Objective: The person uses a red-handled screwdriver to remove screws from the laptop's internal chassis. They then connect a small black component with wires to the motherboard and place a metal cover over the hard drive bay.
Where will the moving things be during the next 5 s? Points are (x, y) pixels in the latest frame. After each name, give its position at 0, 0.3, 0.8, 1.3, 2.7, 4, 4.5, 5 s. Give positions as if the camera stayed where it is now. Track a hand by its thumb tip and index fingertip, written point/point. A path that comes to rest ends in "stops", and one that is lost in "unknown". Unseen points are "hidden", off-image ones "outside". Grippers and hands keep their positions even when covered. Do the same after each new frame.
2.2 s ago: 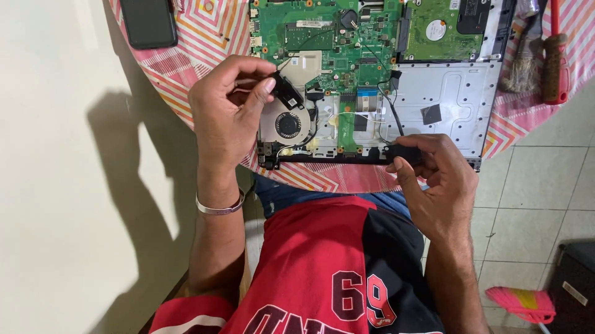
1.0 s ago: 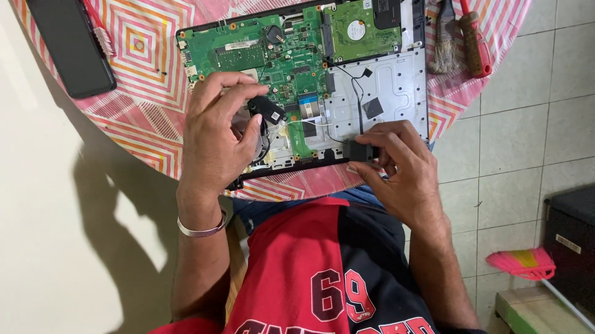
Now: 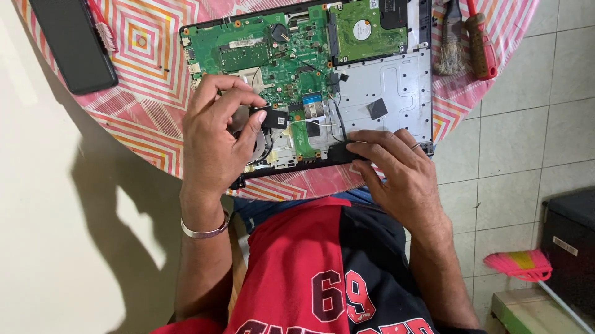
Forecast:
square black wired speaker module: (343, 152) (343, 153) (343, 152) (341, 151) (338, 149) (337, 146) (335, 125) (334, 124)
left hand: (262, 109)/(261, 104) (275, 137)/(266, 104) (273, 130)/(268, 107) (267, 126)/(270, 107) (281, 29)/(283, 27) (287, 27)/(289, 23) (283, 45)/(282, 31) (276, 48)/(270, 41)
right hand: (355, 155)/(351, 148) (353, 156)/(350, 149) (353, 156)/(347, 146) (343, 158)/(344, 146) (358, 78)/(350, 56) (339, 61)/(334, 53) (321, 31)/(320, 18) (324, 36)/(322, 21)

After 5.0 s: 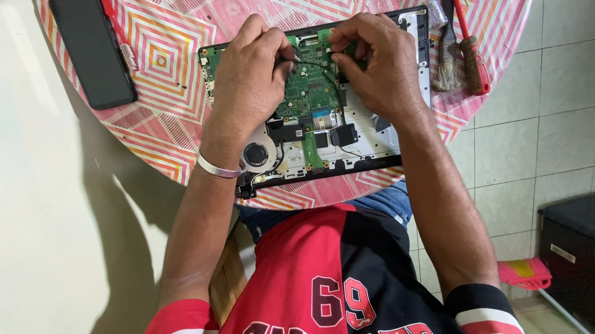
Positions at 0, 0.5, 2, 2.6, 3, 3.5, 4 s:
square black wired speaker module: (344, 135) (346, 130) (346, 128) (354, 145) (359, 166) (363, 162) (353, 167)
left hand: (288, 65)/(284, 59) (274, 69)/(274, 67) (262, 98)/(258, 72) (270, 146)/(277, 132) (284, 129)/(277, 114) (289, 148)/(298, 114) (292, 150)/(296, 122)
right hand: (334, 55)/(333, 42) (339, 54)/(335, 49) (349, 80)/(349, 67) (348, 154)/(354, 128) (354, 176)/(358, 153) (360, 170)/(364, 150) (352, 170)/(353, 158)

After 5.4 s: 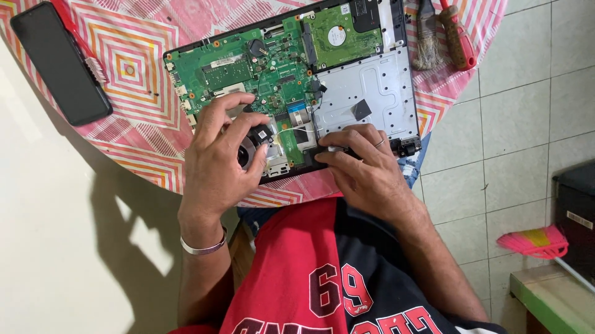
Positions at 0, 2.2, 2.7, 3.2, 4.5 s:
black speaker module with white label: (259, 133) (227, 133) stops
right hand: (330, 157)/(319, 157) (397, 114)/(385, 99) (498, 118)/(499, 97) (489, 106)/(481, 59) (393, 101)/(423, 72)

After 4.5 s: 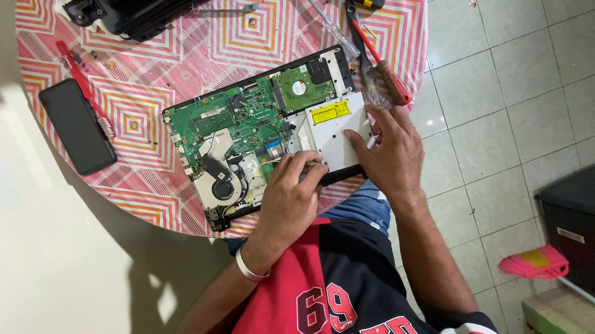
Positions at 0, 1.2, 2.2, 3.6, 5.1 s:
silver optical drive with yellow label: (340, 133) (341, 135) (338, 134) (347, 151) (340, 129)
left hand: (314, 184)/(325, 170) (320, 181)/(326, 179) (322, 179)/(325, 181) (333, 186)/(338, 173) (338, 175)/(334, 154)
right hand: (349, 131)/(368, 108) (367, 133)/(370, 115) (368, 161)/(375, 131) (378, 119)/(371, 110) (371, 142)/(378, 115)

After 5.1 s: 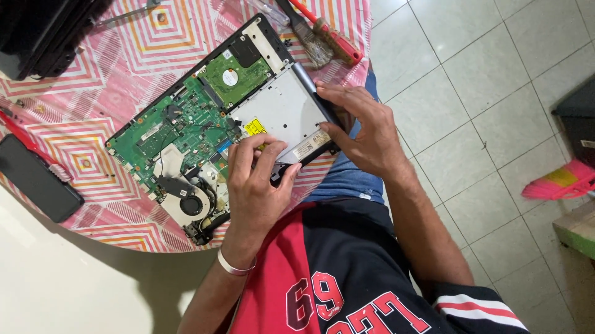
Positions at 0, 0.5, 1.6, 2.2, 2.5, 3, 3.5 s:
silver optical drive with yellow label: (284, 116) (305, 114) (295, 117) (282, 121) (281, 122) stops
left hand: (298, 164)/(286, 145) (307, 163)/(277, 104) (283, 169)/(251, 106) (272, 166)/(225, 111) (250, 153)/(226, 121) (246, 148)/(227, 126) (250, 150)/(223, 129)
right hand: (320, 121)/(318, 90) (363, 119)/(349, 94) (335, 120)/(337, 98) (328, 124)/(327, 100) (329, 123)/(326, 100) (328, 124)/(327, 104) (322, 127)/(323, 105)

